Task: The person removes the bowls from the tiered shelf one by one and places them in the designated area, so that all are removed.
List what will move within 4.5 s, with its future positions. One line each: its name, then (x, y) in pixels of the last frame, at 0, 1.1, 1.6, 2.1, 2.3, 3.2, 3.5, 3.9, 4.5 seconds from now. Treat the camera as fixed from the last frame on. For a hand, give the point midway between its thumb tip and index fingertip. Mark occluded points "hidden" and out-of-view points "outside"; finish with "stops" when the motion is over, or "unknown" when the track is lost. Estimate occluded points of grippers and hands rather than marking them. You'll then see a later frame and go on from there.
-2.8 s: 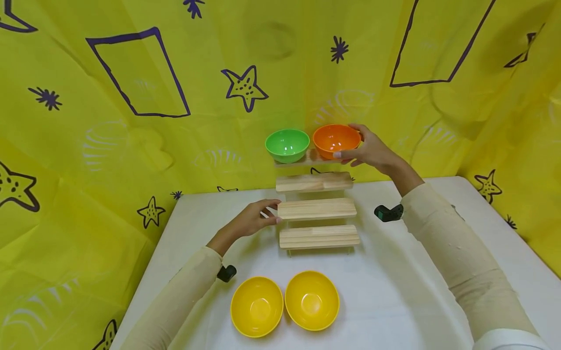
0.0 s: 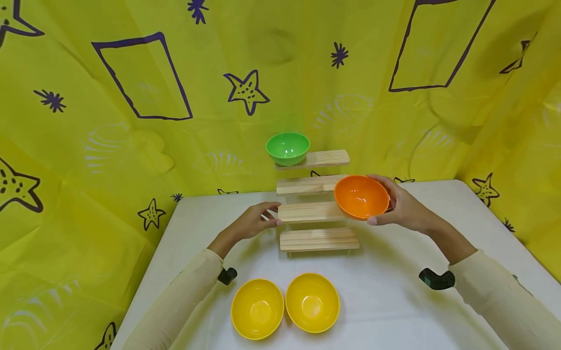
orange plastic bowl: (362, 197) (370, 228) (374, 241) (377, 253) (376, 259) (374, 286) (372, 293) (371, 297) (369, 299)
right hand: (372, 199) (381, 229) (384, 241) (389, 253) (388, 259) (386, 285) (384, 290) (382, 294) (381, 298)

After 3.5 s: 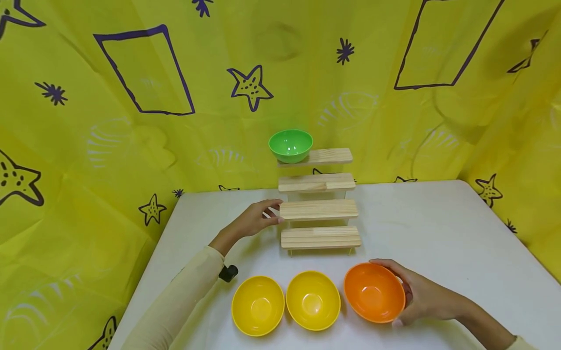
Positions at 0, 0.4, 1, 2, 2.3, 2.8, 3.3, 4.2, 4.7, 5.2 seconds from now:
right hand: (385, 290) (383, 294) (383, 297) (383, 298) (383, 298) (388, 294) (395, 273) (372, 217) (356, 186) (336, 165)

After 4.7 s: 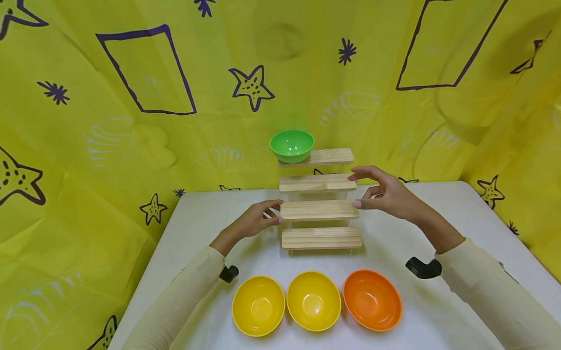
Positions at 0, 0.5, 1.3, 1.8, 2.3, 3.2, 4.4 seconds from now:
green plastic bowl: (292, 146) (292, 146) (292, 146) (292, 146) (292, 146) (291, 146) (319, 154)
right hand: (357, 187) (337, 165) (313, 148) (304, 142) (302, 142) (301, 143) (332, 154)

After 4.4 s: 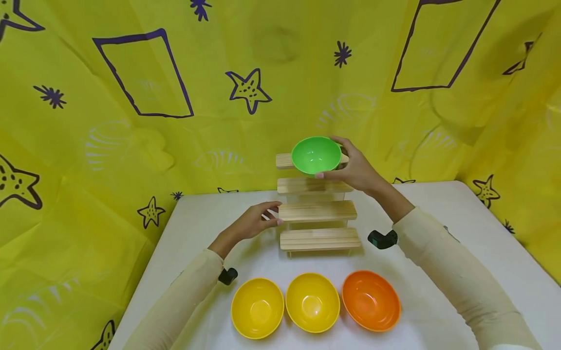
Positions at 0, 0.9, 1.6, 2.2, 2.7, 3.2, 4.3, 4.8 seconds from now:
green plastic bowl: (316, 156) (340, 185) (370, 213) (394, 230) (413, 250) (428, 269) (433, 291) (429, 294)
right hand: (328, 155) (353, 186) (383, 214) (408, 231) (428, 250) (445, 268) (448, 288) (446, 290)

